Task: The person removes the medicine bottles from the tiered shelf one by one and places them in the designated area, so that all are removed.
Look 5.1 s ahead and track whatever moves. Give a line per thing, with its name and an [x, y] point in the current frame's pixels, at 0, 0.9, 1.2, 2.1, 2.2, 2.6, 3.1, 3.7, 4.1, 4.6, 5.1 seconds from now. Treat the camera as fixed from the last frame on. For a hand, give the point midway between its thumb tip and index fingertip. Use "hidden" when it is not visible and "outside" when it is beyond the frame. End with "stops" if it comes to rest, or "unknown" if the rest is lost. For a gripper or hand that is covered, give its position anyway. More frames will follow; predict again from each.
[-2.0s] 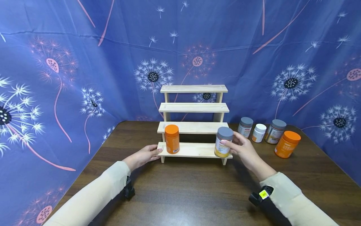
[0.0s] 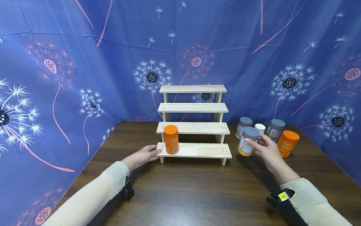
medicine bottle with gray lid and yellow-white label: [248, 141] [263, 142] [268, 142] stops

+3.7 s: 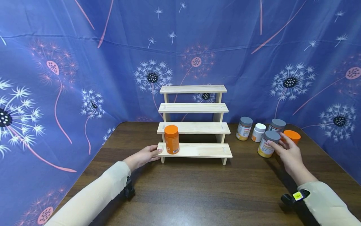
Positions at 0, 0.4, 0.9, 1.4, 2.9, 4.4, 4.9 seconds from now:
right hand: [282, 136] [283, 133] [288, 127] [285, 126] [241, 124] [197, 130] [185, 134]

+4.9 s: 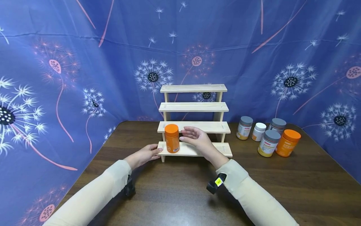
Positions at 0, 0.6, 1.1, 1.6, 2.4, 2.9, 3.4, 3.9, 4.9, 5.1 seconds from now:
slim orange medicine bottle: [172, 138] [171, 139] [171, 139] [171, 139] [171, 139] [176, 140] [186, 139] [190, 138] [205, 139] [210, 138]
right hand: [185, 133] [173, 140] [172, 141] [172, 141] [172, 143] [176, 143] [186, 142] [189, 141] [205, 141] [211, 139]

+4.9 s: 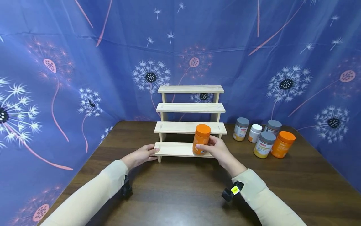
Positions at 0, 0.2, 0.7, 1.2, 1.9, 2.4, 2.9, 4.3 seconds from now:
slim orange medicine bottle: [201, 139] [207, 138] [218, 136] [230, 138] [239, 137] [243, 140] [246, 141] hidden
right hand: [202, 142] [207, 140] [220, 138] [232, 140] [241, 139] [246, 140] [249, 142] unknown

